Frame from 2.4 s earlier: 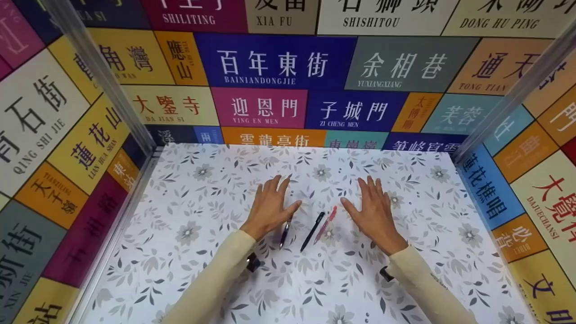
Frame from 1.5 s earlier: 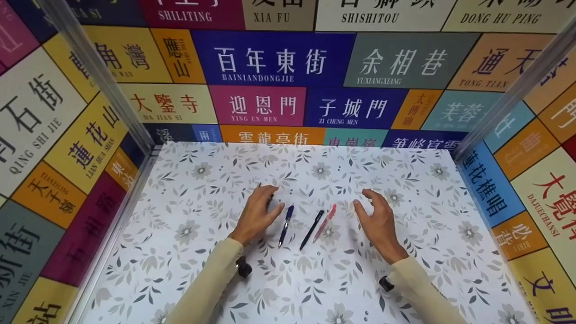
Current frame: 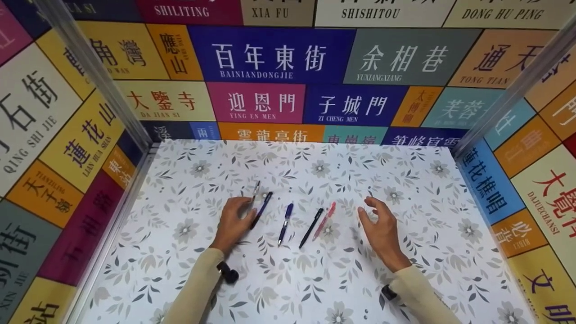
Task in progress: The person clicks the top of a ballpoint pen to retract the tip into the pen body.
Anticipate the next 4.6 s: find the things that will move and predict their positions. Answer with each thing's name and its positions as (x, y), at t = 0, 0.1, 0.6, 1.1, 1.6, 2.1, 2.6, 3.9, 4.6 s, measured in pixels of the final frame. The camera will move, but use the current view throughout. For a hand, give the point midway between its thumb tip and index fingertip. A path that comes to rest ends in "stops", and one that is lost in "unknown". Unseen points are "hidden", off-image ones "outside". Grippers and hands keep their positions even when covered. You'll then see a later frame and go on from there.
clear gray ballpoint pen: (254, 196) (254, 196) (253, 197) (255, 198) (258, 198) (273, 197) (285, 198) (298, 199) (309, 199)
left hand: (260, 201) (260, 201) (259, 202) (256, 202) (259, 199) (273, 199) (284, 201) (296, 204) (302, 206)
right hand: (367, 200) (367, 201) (366, 203) (360, 204) (359, 204) (358, 203) (347, 198) (327, 189) (327, 185)

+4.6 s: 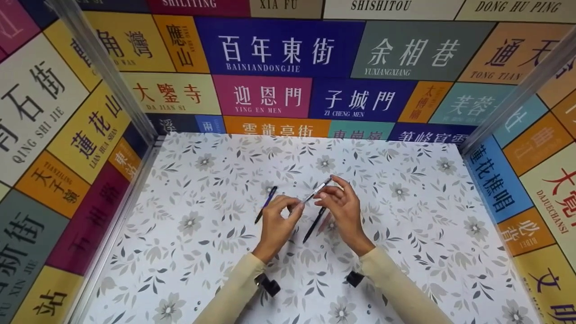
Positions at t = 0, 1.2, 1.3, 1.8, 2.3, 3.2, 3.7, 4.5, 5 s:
clear gray ballpoint pen: (314, 193) (318, 195) stops
left hand: (308, 201) (316, 202) (317, 203) (318, 203) stops

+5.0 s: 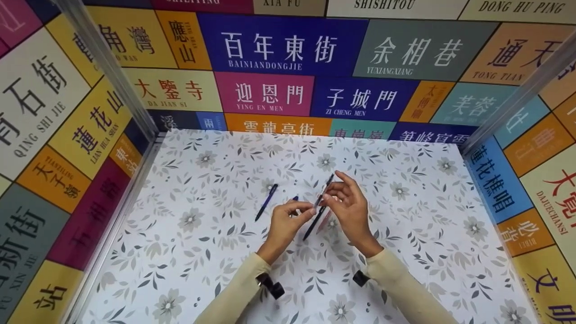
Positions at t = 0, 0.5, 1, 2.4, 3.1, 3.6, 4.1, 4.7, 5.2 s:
clear gray ballpoint pen: (323, 192) (313, 194) (277, 190) (248, 195) (247, 199) stops
left hand: (321, 204) (314, 206) (280, 202) (250, 204) (245, 206) (262, 199) (272, 201) (269, 202) (274, 203)
right hand: (336, 181) (334, 183) (349, 187) (377, 205) (381, 206) stops

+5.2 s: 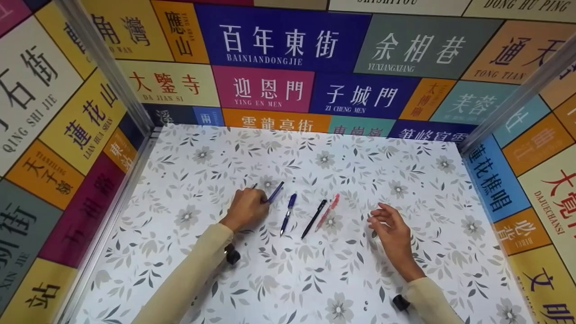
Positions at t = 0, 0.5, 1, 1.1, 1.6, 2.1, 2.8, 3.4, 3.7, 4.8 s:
purple pen with black ends: (271, 198) (285, 195) (297, 198) (300, 199) (312, 204) (326, 209) (332, 211) stops
left hand: (273, 200) (287, 197) (300, 200) (302, 201) (315, 208) (327, 212) (335, 215) stops
right hand: (380, 207) (376, 204) (371, 201) (369, 200) (359, 198) (350, 197) (348, 195) stops

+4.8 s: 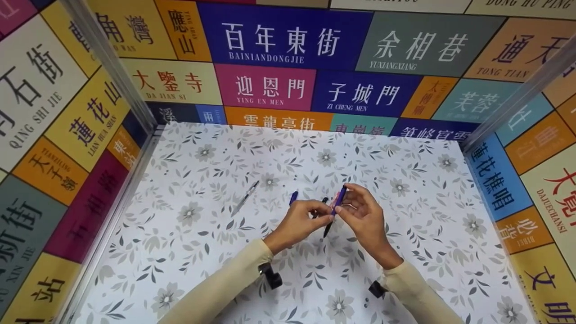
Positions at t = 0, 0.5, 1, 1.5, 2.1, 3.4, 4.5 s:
purple pen with black ends: (336, 209) (335, 211) (335, 211) (330, 211) (314, 207) (280, 200) (277, 205)
left hand: (339, 212) (339, 213) (339, 214) (333, 214) (316, 209) (284, 203) (279, 206)
right hand: (346, 193) (346, 194) (346, 195) (353, 191) (363, 194) (380, 209) (384, 212)

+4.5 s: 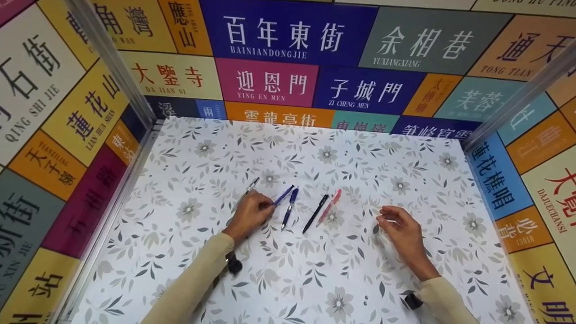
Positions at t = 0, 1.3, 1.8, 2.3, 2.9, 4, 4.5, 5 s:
blue and clear ballpoint pen: (290, 209) (290, 209) (290, 209) (294, 205) (295, 205) (313, 209) (325, 211) (332, 214)
left hand: (280, 203) (279, 198) (293, 200) (295, 203) (296, 206) (309, 210) (320, 212) (330, 215)
right hand: (385, 210) (385, 210) (385, 211) (385, 212) (384, 212) (377, 211) (372, 208) (366, 206)

